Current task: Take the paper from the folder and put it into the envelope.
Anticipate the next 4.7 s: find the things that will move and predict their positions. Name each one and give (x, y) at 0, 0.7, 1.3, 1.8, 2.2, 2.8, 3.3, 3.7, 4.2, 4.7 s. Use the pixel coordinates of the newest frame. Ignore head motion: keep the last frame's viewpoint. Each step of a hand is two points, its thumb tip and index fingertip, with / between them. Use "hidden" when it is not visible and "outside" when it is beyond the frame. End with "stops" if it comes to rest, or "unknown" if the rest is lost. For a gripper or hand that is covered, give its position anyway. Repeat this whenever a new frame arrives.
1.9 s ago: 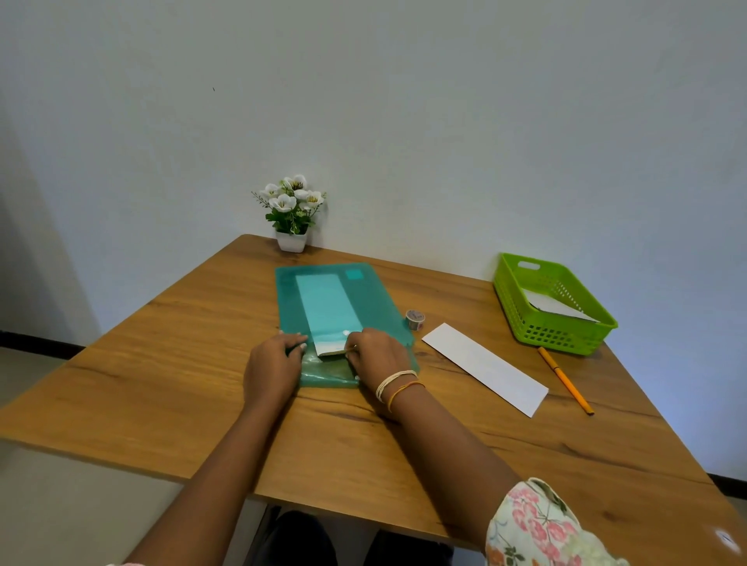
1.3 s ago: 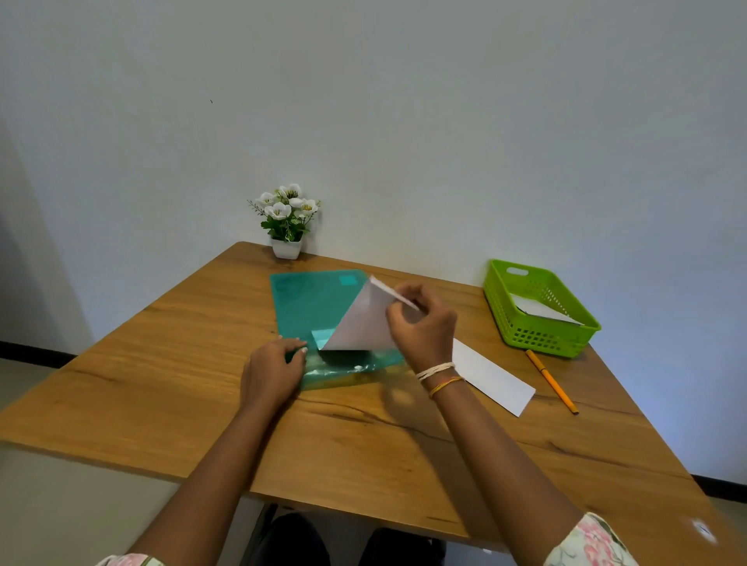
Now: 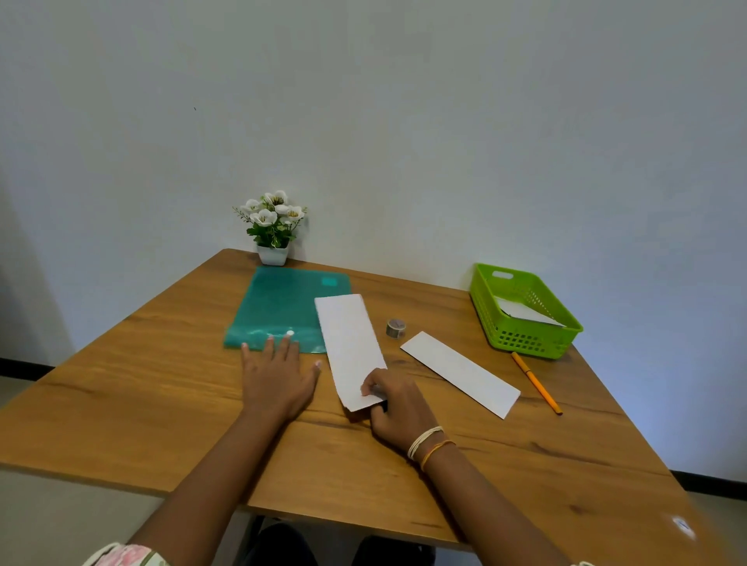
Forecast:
white envelope: (350, 348) (368, 340) (384, 344) (382, 343) (378, 339) (369, 343) (365, 342) stops
folded white paper: (461, 372) (461, 372) (461, 372) (461, 372) (461, 372) (461, 372) (461, 371) (456, 389) (434, 408) (425, 394)
left hand: (318, 357)/(295, 336) (380, 371)/(378, 348) (387, 373)/(383, 341) (391, 387)/(388, 360) (385, 377)/(382, 369) (380, 380)/(380, 372) (374, 379)/(375, 370) (374, 375)/(375, 367) (370, 377)/(372, 370) (376, 378)/(378, 375)
right hand: (374, 405)/(364, 391) (406, 386)/(397, 369) (405, 377)/(411, 366) (407, 400)/(404, 373) (394, 393)/(394, 370) (381, 382)/(388, 374) (446, 361)/(461, 358) (446, 388)/(470, 382) (452, 414)/(437, 407) (439, 402)/(428, 396)

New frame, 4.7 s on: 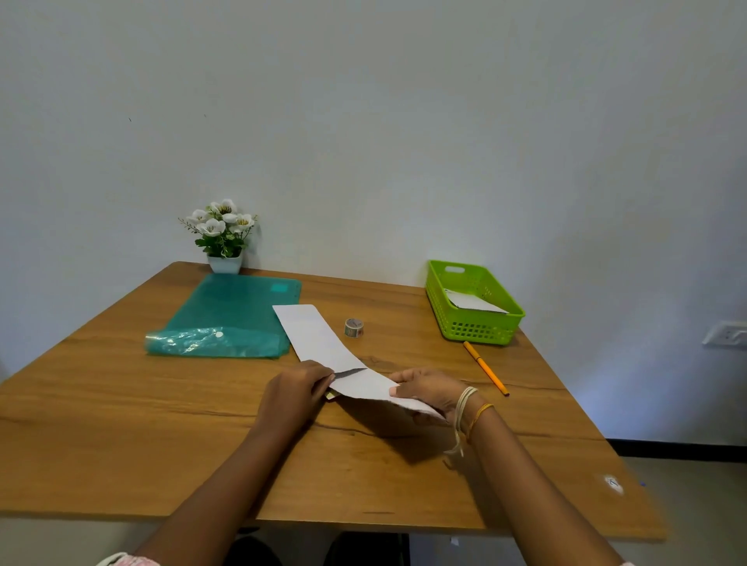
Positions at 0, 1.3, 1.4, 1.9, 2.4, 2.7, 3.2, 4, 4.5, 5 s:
white envelope: (315, 340) (317, 339) (314, 339) (313, 339) (307, 330) (303, 330) (307, 334) (306, 333) (301, 330) (309, 304)
folded white paper: (376, 387) (341, 383) (340, 381) hidden hidden hidden hidden hidden hidden hidden
left hand: (329, 377)/(332, 374) (332, 377)/(333, 370) (331, 378)/(334, 371) (331, 378)/(335, 373) (326, 370)/(327, 361) (344, 381)/(333, 360) (333, 373)/(327, 374) (337, 375)/(335, 362) (330, 382)/(325, 365) (277, 334)/(271, 320)
right hand: (390, 393)/(381, 389) (346, 387)/(354, 371) (345, 379)/(353, 368) (354, 365)/(359, 354) (363, 343)/(357, 333) (367, 329)/(362, 324) (364, 367)/(359, 357) (344, 365)/(366, 360) (334, 359)/(345, 362) (336, 341)/(337, 347)

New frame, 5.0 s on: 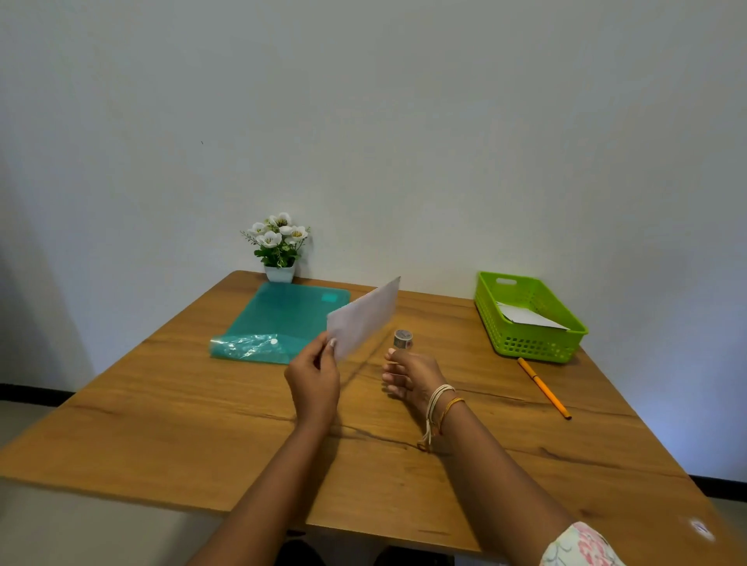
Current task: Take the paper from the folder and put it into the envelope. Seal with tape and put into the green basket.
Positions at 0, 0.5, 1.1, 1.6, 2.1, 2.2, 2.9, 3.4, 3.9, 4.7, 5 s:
white envelope: (363, 316) (383, 370) (386, 376) (390, 372) stops
patterned tape roll: (403, 338) (403, 338) (403, 338) (400, 338) (385, 346) (381, 347) (377, 364) (377, 366) (377, 367) (378, 364) (383, 355)
left hand: (330, 344)/(325, 331) (320, 371)/(322, 367) (338, 370)/(329, 359) (372, 374)/(374, 364) (376, 348)/(384, 324) (371, 348)/(381, 332) (372, 359)/(383, 349) (372, 362)/(382, 353) (372, 361)/(383, 353) (371, 354)/(375, 348) (379, 345)/(382, 338)
right hand: (386, 353)/(387, 360) (441, 371)/(446, 369) (435, 376)/(456, 367) (402, 343)/(403, 336) (394, 348)/(388, 355) (390, 350)/(386, 358) (384, 367)/(383, 358) (383, 371)/(386, 368) (385, 364)/(386, 360) (404, 359)/(410, 358) (413, 360)/(415, 360)

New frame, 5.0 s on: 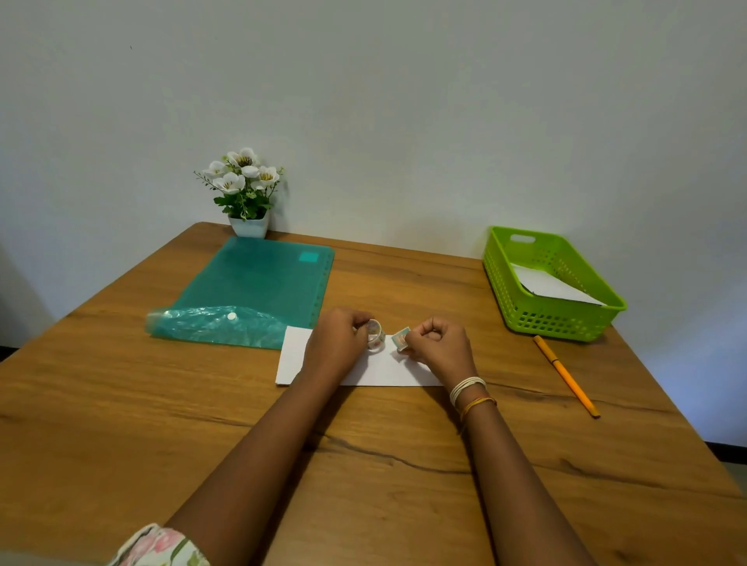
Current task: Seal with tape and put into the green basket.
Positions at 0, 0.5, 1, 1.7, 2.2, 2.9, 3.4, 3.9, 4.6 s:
white envelope: (369, 362) (369, 362) (369, 362) (369, 362) (369, 362) (369, 362) (369, 362) (372, 369) (383, 398)
patterned tape roll: (371, 333) (376, 314) stops
stamp-like piece of tape: (402, 340) (404, 332) (440, 330) (451, 350) (448, 348) (447, 349) (449, 351) (452, 354) (436, 342)
left hand: (366, 321)/(371, 312) (370, 299)/(369, 297) (406, 354)/(404, 337) (409, 356)/(407, 339) (409, 357)/(407, 339) (408, 356)/(407, 339) (408, 358)/(406, 341) (413, 361)/(410, 343) (409, 399)/(363, 360)
right hand: (408, 341)/(411, 342) (409, 335)/(414, 333) (444, 334)/(447, 331) (453, 345)/(455, 347) (449, 345)/(452, 346) (455, 356)/(450, 338) (430, 371)/(438, 340) (438, 374)/(449, 354) (440, 381)/(458, 352)

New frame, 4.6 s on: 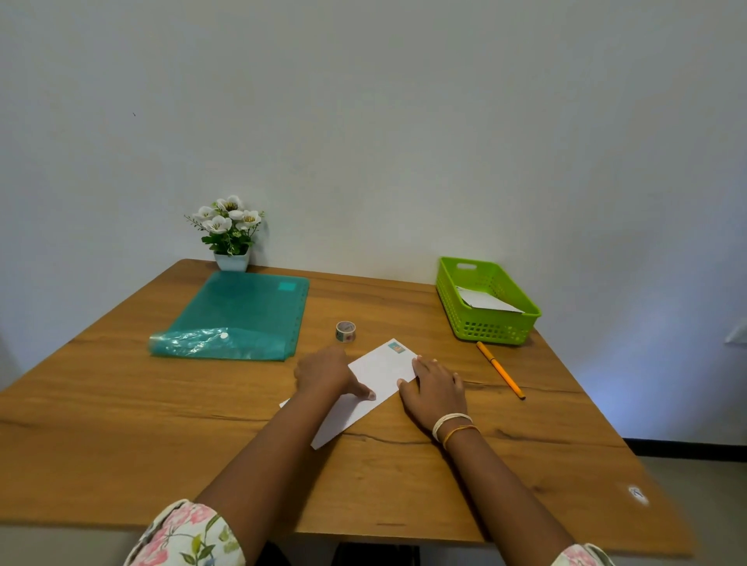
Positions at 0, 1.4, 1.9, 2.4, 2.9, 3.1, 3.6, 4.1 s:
white envelope: (356, 390) (442, 298) (486, 291) (484, 293) (488, 298) stops
patterned tape roll: (345, 331) (345, 331) (345, 331) (345, 331) (348, 328) (347, 330) (395, 315) (407, 308)
stamp-like piece of tape: (397, 347) (442, 249) hidden hidden hidden hidden hidden hidden
orange pen: (501, 370) (501, 370) (501, 370) (501, 370) (483, 362) (456, 351) (432, 321) (434, 315)
left hand: (377, 393)/(338, 366) (431, 346)/(427, 347) (462, 301)/(447, 290) (435, 313)/(436, 305) (363, 350)/(356, 330) (355, 344)/(334, 317) (394, 317)/(391, 301) (397, 320)/(387, 302)
right hand: (402, 377)/(415, 355) (452, 334)/(453, 319) (506, 306)/(505, 301) (500, 295)/(512, 294) (479, 370)/(489, 366) (444, 365)/(451, 358) (430, 325)/(437, 330) (426, 325)/(444, 323)

